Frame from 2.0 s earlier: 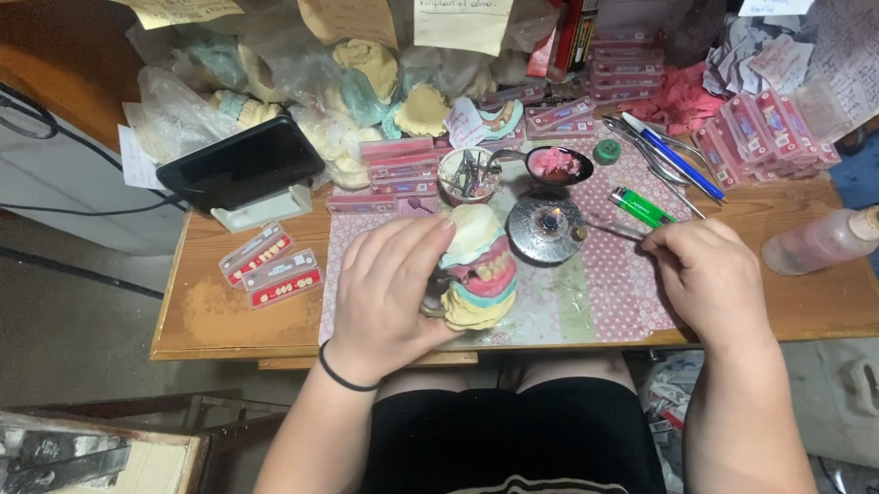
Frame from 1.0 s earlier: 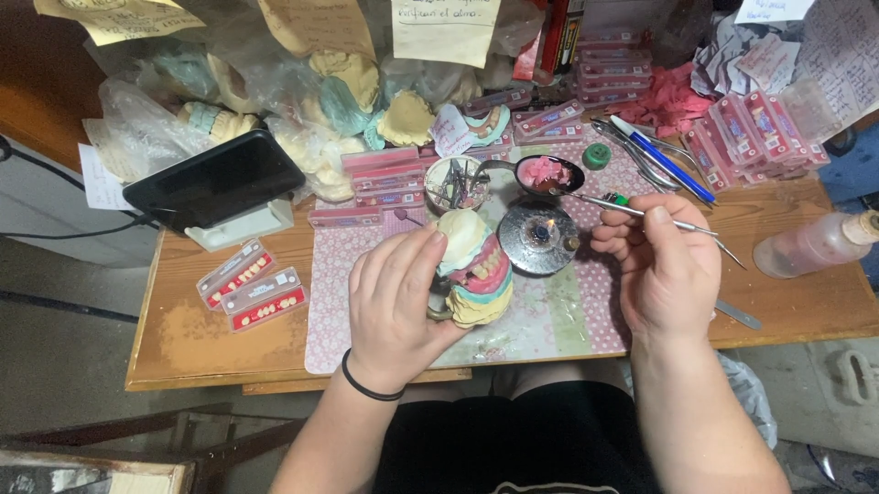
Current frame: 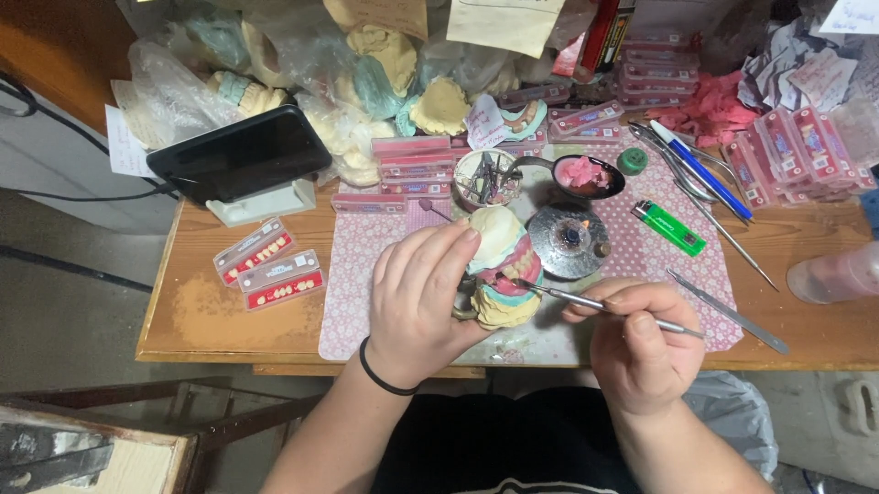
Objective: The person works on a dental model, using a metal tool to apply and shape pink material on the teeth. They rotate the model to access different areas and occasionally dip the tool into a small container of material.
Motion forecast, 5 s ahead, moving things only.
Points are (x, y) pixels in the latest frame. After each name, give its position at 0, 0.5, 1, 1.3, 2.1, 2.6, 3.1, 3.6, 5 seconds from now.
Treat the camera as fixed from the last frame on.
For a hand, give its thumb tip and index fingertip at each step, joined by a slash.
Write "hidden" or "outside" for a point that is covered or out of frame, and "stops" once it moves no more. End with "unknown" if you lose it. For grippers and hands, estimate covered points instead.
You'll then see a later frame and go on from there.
metal wax spatula: (611, 309) (617, 310) (663, 251) (666, 254) (709, 247) (619, 324) (611, 334) (603, 342) (683, 218)
right hand: (633, 318)/(612, 307) (635, 324)/(617, 311) (677, 240)/(664, 242) (677, 241)/(660, 248) (711, 233)/(685, 230) (634, 335)/(609, 319) (620, 347)/(600, 330) (615, 360)/(591, 342) (702, 207)/(674, 204)

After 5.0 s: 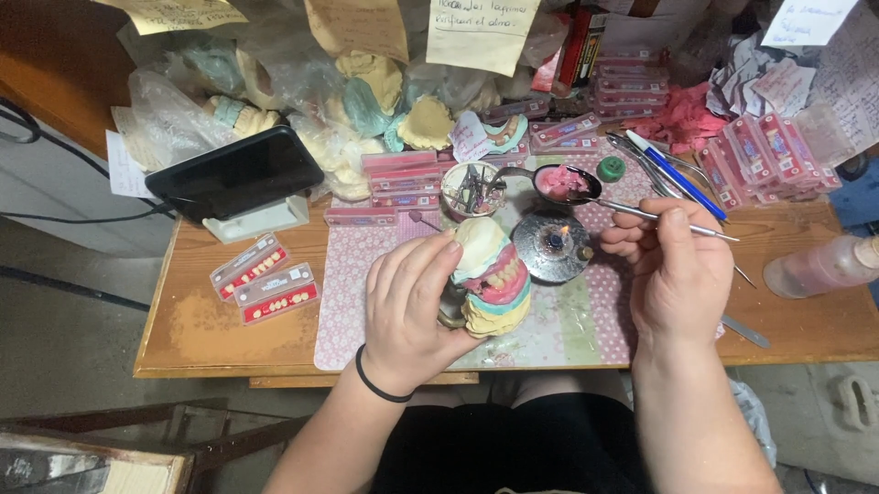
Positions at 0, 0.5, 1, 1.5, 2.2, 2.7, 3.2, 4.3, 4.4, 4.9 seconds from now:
metal wax spatula: (657, 218) (662, 240) (584, 288) (583, 293) (638, 247) (639, 248) (640, 249) (584, 293) stops
right hand: (672, 208)/(648, 206) (688, 227)/(654, 228) (618, 283)/(589, 283) (614, 285)/(586, 287) (657, 236)/(628, 240) (659, 236)/(630, 239) (656, 236)/(630, 239) (609, 286)/(577, 288) (607, 286)/(575, 288) (601, 288)/(570, 291)

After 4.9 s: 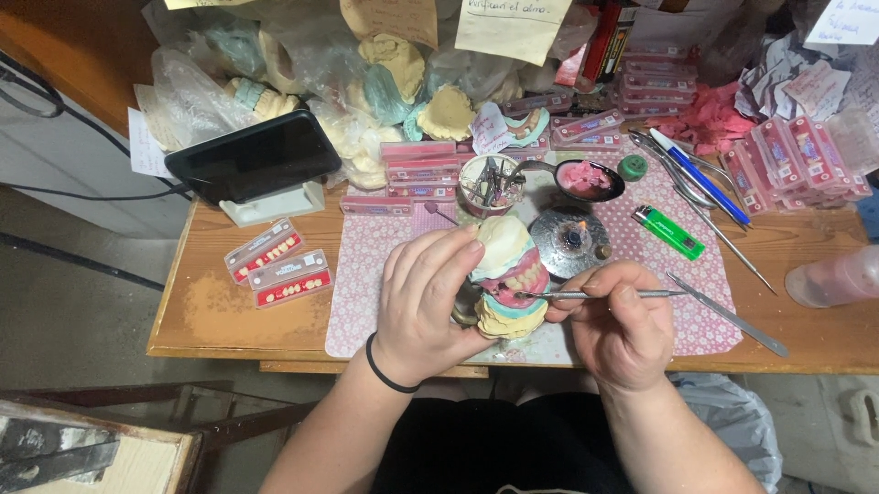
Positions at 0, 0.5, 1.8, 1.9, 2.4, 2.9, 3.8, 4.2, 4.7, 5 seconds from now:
metal wax spatula: (602, 295) (602, 297) (615, 289) (611, 294) (618, 294) (614, 296) (612, 302) (608, 310) (618, 299) (619, 290)
right hand: (621, 288)/(588, 290) (616, 290)/(588, 293) (638, 283)/(610, 284) (633, 287)/(605, 290) (639, 288)/(611, 287) (639, 289)/(611, 290) (635, 299)/(602, 297) (626, 307)/(592, 305) (640, 293)/(610, 293) (646, 287)/(616, 287)

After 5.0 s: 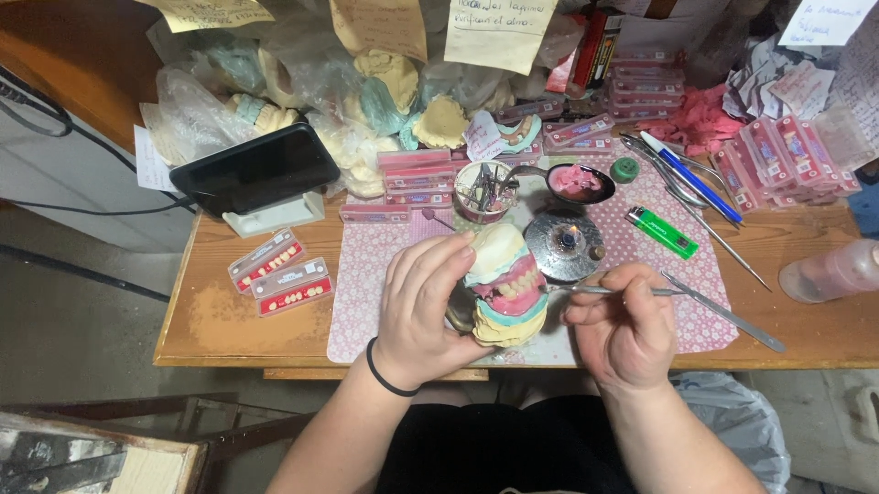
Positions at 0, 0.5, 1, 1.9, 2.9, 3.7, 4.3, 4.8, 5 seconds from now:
dental model on articulator: (505, 284) (501, 280) (493, 279) (494, 280) (496, 282) (500, 284) (514, 326) (521, 311) (515, 294)
metal wax spatula: (613, 290) (670, 218) (686, 236) (598, 315) (611, 294) (650, 297) (573, 283) (609, 277) (601, 287)
left hand: (512, 319)/(473, 248) (502, 314)/(466, 245) (495, 313)/(449, 252) (496, 314)/(454, 251) (500, 315)/(458, 247) (501, 324)/(463, 252) (487, 380)/(505, 271) (493, 353)/(449, 283) (513, 363)/(453, 301)
right hand: (639, 286)/(610, 287) (686, 207)/(657, 203) (687, 223)/(661, 218) (617, 320)/(589, 310) (637, 294)/(603, 286) (659, 294)/(630, 284) (539, 400)/(561, 302) (512, 374)/(589, 299) (503, 356)/(586, 284)

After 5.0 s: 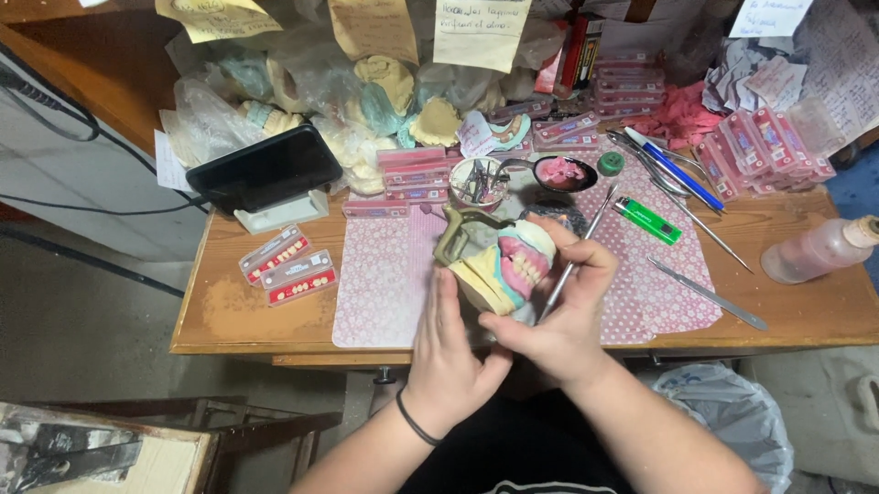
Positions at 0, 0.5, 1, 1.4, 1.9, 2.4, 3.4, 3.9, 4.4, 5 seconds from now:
dental model on articulator: (501, 270) (474, 268) (485, 256) (481, 255) (488, 256) (479, 249) stops
metal wax spatula: (575, 258) (563, 284) (584, 274) (575, 280) (582, 273) (667, 221) (627, 248) (586, 270) (643, 248) (660, 202)
left hand: (504, 340)/(445, 280) (503, 308)/(420, 236) (519, 305)/(448, 218) (520, 304)/(438, 222) (524, 298)/(456, 228) (520, 287)/(444, 228) stops
right hand: (490, 324)/(563, 256) (495, 369)/(553, 279) (520, 351)/(571, 275) (512, 354)/(563, 279) (532, 332)/(569, 273) (657, 201)/(631, 186) (650, 231)/(620, 242) (611, 266)/(594, 268) (667, 233)/(629, 241) (664, 185)/(636, 192)

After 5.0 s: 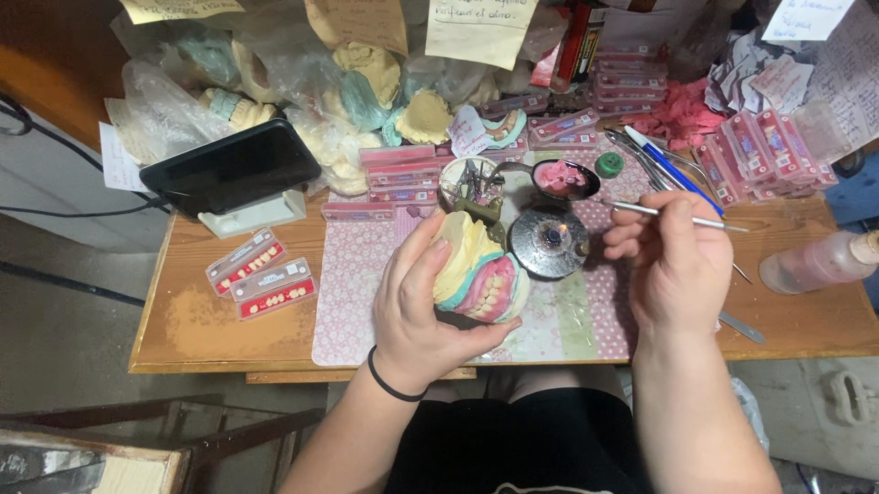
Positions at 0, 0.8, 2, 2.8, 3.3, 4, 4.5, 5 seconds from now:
metal wax spatula: (673, 215) (594, 296) (604, 321) (591, 331) (601, 331) (656, 214) (578, 291) (583, 295)
left hand: (521, 316)/(443, 248) (520, 319)/(440, 251) (521, 323)/(438, 253) (521, 325)/(436, 247) (521, 324)/(437, 241) (513, 310)/(431, 231) stops
right hand: (679, 199)/(645, 203) (619, 294)/(589, 294) (629, 336)/(594, 315) (614, 348)/(582, 330) (617, 344)/(585, 329) (667, 199)/(639, 201) (597, 289)/(573, 287) (601, 297)/(575, 293)

